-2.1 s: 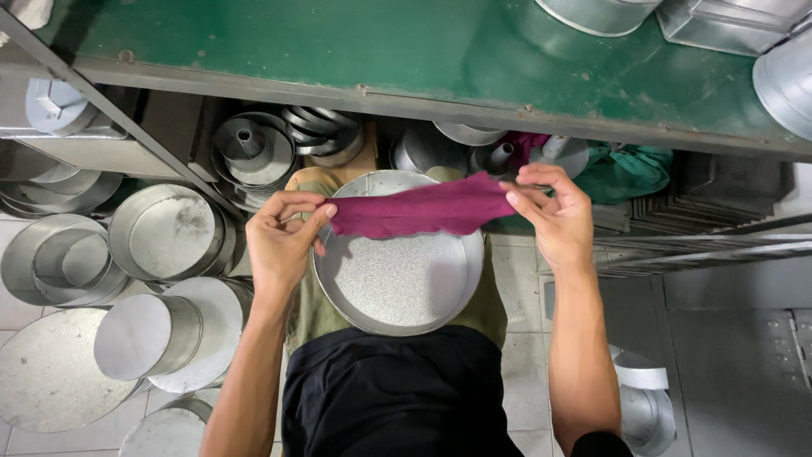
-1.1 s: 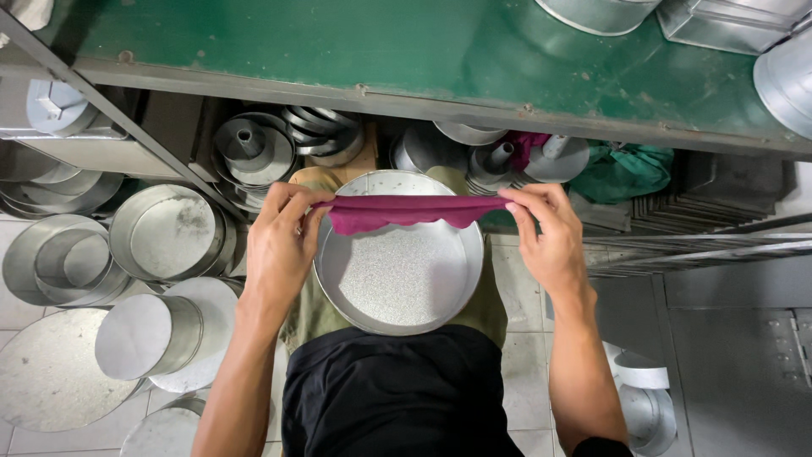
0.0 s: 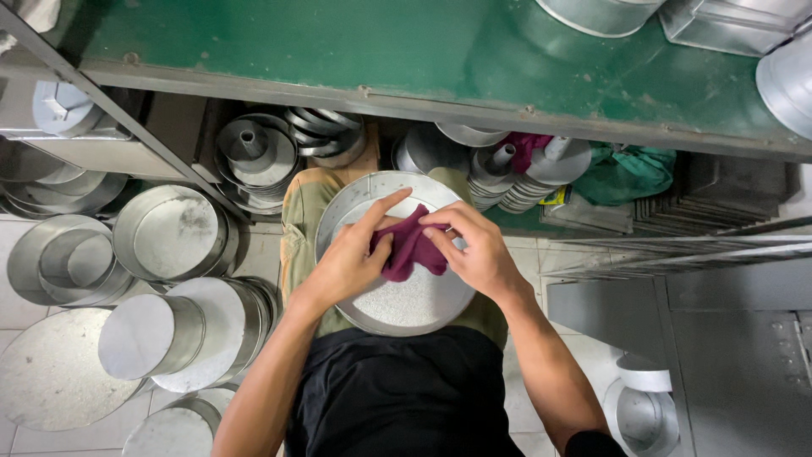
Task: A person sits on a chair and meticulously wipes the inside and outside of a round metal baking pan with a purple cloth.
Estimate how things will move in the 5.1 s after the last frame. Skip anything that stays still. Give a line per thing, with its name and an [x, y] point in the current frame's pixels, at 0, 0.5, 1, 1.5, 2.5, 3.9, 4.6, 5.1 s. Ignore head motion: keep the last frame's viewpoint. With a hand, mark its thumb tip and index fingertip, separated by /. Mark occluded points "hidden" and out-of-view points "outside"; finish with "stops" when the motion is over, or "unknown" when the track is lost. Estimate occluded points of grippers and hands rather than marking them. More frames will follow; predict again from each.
purple cloth: [411, 245] [409, 246] [428, 251] [458, 236] [428, 226] [398, 223] [399, 216] [394, 238]
round metal baking pan: [398, 253] [398, 253] [398, 253] [395, 252] [442, 253] [446, 249] stops
left hand: [388, 243]/[410, 190] [391, 242]/[399, 207] [388, 236]/[385, 234] [351, 207]/[327, 208] [385, 230]/[392, 214] [380, 228]/[386, 201] stops
right hand: [425, 228]/[419, 221] [427, 226]/[427, 212] [452, 213]/[458, 203] [443, 214]/[448, 205] [423, 242]/[421, 218] [396, 253]/[380, 231] [393, 245]/[390, 205] [387, 277]/[378, 244]

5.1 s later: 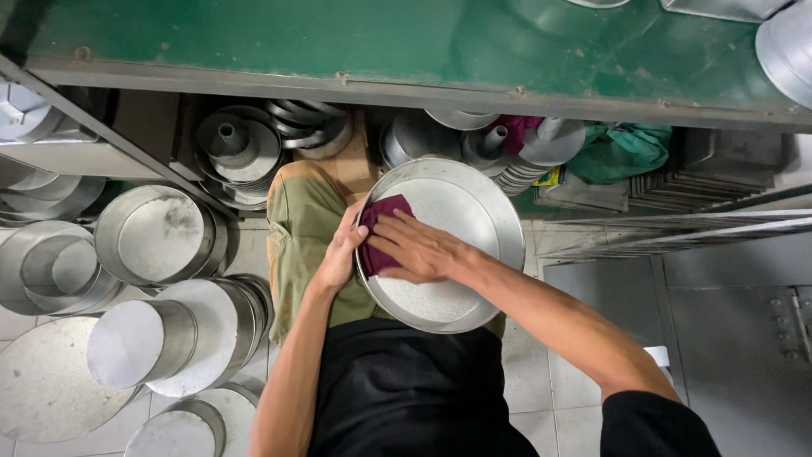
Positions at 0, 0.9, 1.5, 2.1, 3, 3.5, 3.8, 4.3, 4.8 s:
purple cloth: [382, 234] [397, 195] [391, 199] [433, 189] [480, 262] [362, 264] [384, 183] [382, 287] [357, 220]
round metal baking pan: [439, 245] [441, 246] [441, 243] [443, 244] [443, 247] [429, 237] [426, 234] [427, 236] [423, 241]
left hand: [368, 229]/[375, 198] [371, 227]/[379, 198] [369, 226]/[376, 196] [371, 231]/[375, 201] [375, 233]/[380, 209] [350, 227]/[357, 192] [348, 230]/[351, 189] [345, 227]/[350, 200] [347, 230]/[354, 187]
right hand: [377, 275]/[366, 240] [398, 224]/[395, 192] [377, 248]/[376, 205] [411, 220]/[420, 193] [485, 265]/[486, 255] [355, 264]/[361, 255] [389, 182]/[397, 169] [386, 295]/[375, 298] [349, 243]/[347, 206]

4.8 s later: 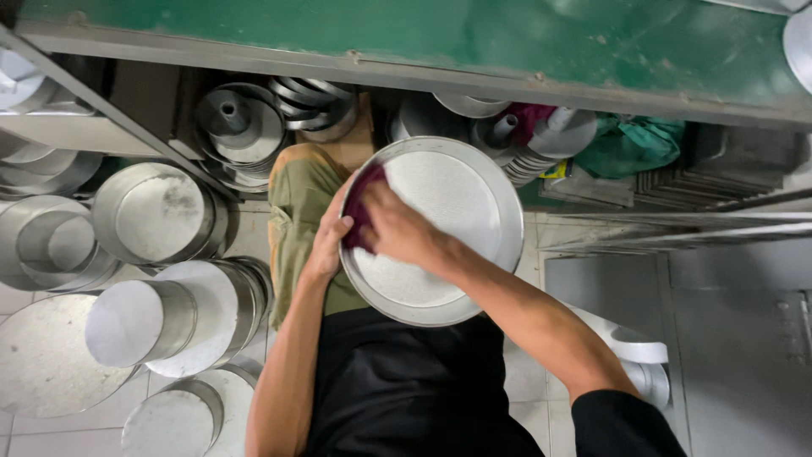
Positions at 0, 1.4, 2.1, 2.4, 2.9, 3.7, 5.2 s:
purple cloth: [363, 207] [393, 196] [403, 288] [365, 232] [455, 180] [384, 193] [381, 202]
left hand: [353, 217]/[361, 172] [363, 227]/[367, 176] [363, 234]/[367, 180] [356, 229]/[360, 177] [367, 237]/[368, 182] [362, 234]/[364, 180] [362, 229]/[363, 179]
right hand: [354, 230]/[353, 192] [375, 227]/[357, 208] [402, 313]/[408, 303] [385, 250]/[347, 228] [442, 206]/[456, 172] [392, 212]/[372, 195] [380, 222]/[361, 197]

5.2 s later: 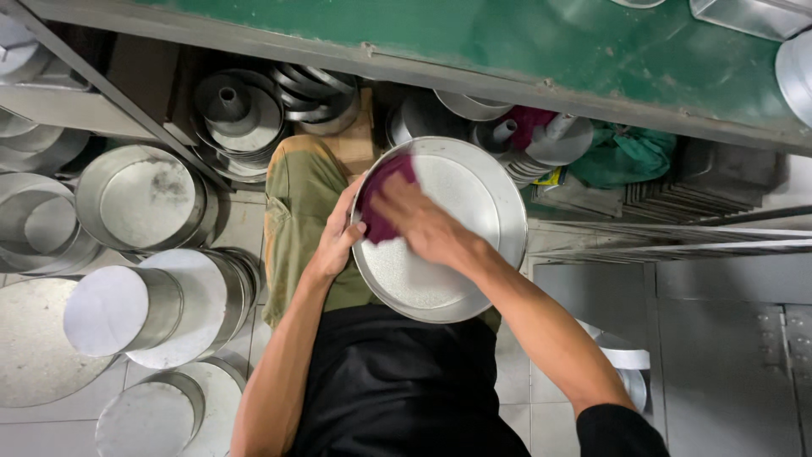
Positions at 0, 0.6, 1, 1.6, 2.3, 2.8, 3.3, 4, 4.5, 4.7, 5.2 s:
purple cloth: [386, 198] [381, 254] [460, 197] [402, 286] [383, 208] [449, 297] [426, 303] [374, 198] [406, 163] [396, 169] [422, 307]
right hand: [383, 219]/[365, 193] [396, 260]/[372, 260] [464, 206]/[459, 195] [409, 295]/[406, 284] [381, 228]/[366, 202] [468, 300]/[451, 303] [437, 305]/[433, 299] [364, 197]/[360, 180] [404, 155]/[421, 150] [387, 180]/[395, 160] [434, 321]/[412, 307]

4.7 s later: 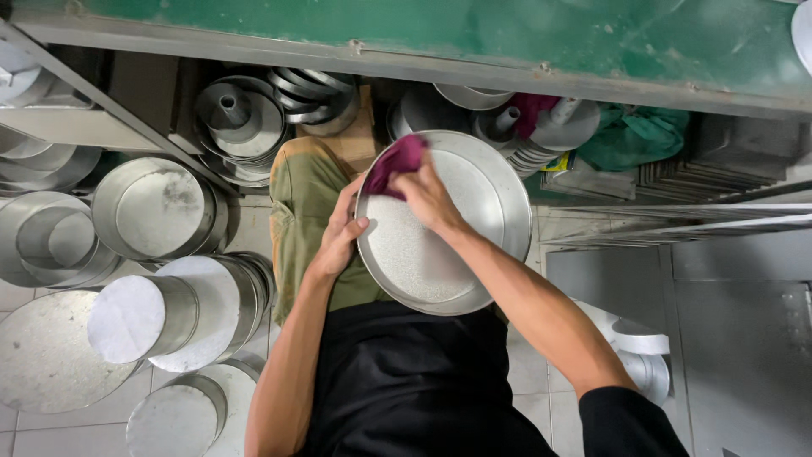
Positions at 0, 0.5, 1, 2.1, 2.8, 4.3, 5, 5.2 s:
purple cloth: [395, 166] [428, 303] [470, 156] [380, 250] [379, 185] [406, 167] [408, 290] [376, 245]
right hand: [386, 177]/[394, 157] [440, 317]/[419, 303] [471, 182]/[471, 176] [378, 257]/[377, 244] [378, 207]/[370, 175] [391, 199]/[384, 185] [390, 276]/[387, 280] [373, 243]/[363, 224]

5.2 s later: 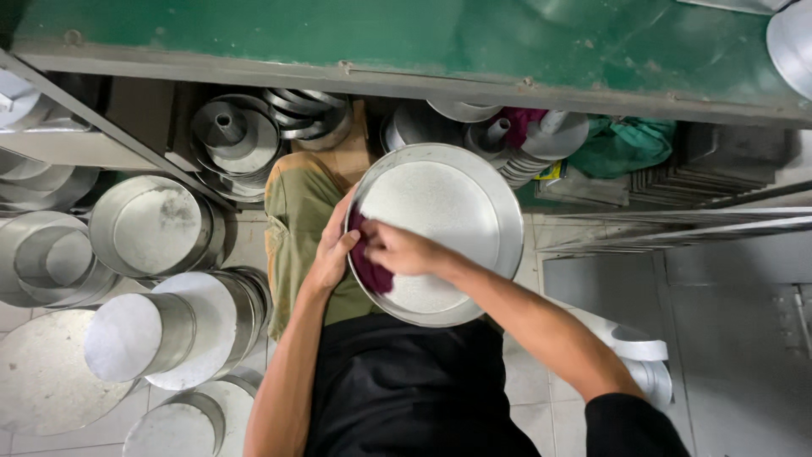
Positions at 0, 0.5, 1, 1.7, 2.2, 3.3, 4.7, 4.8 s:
purple cloth: [368, 258] [369, 248] [492, 224] [377, 218] [484, 230] [453, 214] [429, 281] [404, 278]
right hand: [364, 256]/[355, 237] [378, 262]/[355, 238] [478, 268]/[490, 269] [384, 246]/[363, 235] [489, 258]/[475, 224] [450, 233]/[453, 202] [431, 310]/[424, 287] [409, 301]/[395, 285]

